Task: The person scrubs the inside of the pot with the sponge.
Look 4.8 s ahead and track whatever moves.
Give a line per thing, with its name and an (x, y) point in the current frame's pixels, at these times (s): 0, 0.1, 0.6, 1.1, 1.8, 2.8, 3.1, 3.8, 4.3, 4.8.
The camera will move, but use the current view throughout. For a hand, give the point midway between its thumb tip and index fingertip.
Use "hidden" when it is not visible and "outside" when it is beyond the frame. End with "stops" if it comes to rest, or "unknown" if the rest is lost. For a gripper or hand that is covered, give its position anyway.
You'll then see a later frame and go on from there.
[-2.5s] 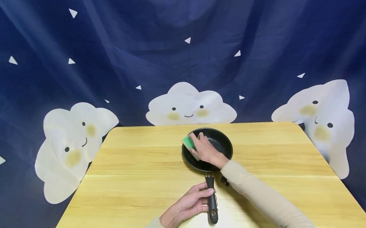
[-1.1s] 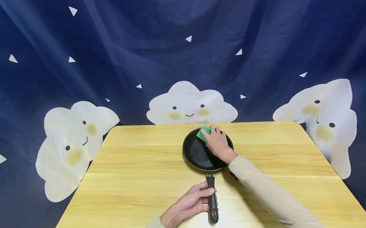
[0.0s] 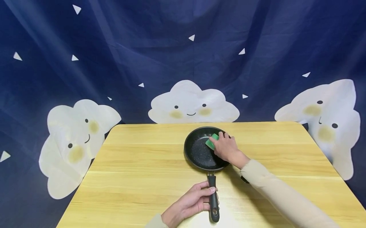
green and yellow sponge: (213, 142) (213, 143) (212, 148) (210, 154) (205, 158) (198, 158) (196, 157) (194, 152) (194, 149) (195, 145)
right hand: (212, 145) (212, 146) (211, 151) (209, 155) (204, 158) (194, 157) (192, 154) (189, 148) (189, 144) (191, 142)

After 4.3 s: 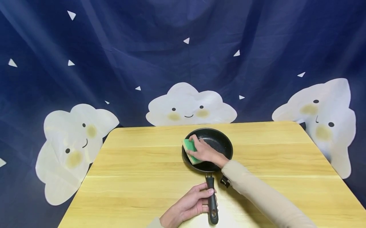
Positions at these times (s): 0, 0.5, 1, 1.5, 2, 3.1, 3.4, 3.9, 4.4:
green and yellow sponge: (192, 151) (193, 147) (196, 141) (201, 141) (206, 142) (211, 150) (209, 155) (207, 159) (204, 161)
right hand: (187, 146) (189, 143) (193, 142) (199, 143) (205, 145) (209, 152) (208, 154) (206, 159) (202, 162)

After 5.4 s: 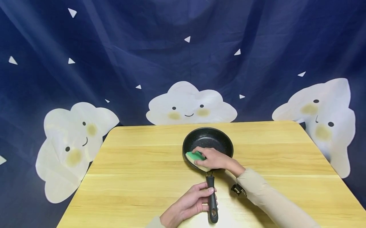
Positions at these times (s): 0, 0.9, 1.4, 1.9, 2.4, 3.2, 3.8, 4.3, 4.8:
green and yellow sponge: (197, 160) (192, 154) (193, 150) (193, 146) (197, 140) (209, 141) (213, 147) (208, 158) (206, 164)
right hand: (192, 158) (187, 150) (188, 145) (190, 142) (195, 140) (208, 144) (210, 150) (207, 159) (204, 163)

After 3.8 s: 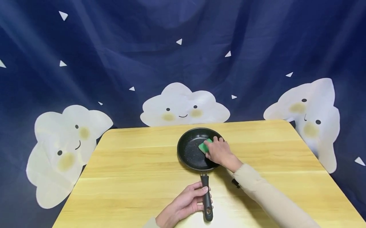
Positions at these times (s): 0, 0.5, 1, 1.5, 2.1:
green and yellow sponge: (206, 147) (202, 158) (200, 163) (203, 165) (220, 157)
right hand: (204, 149) (201, 158) (198, 163) (200, 167) (216, 155)

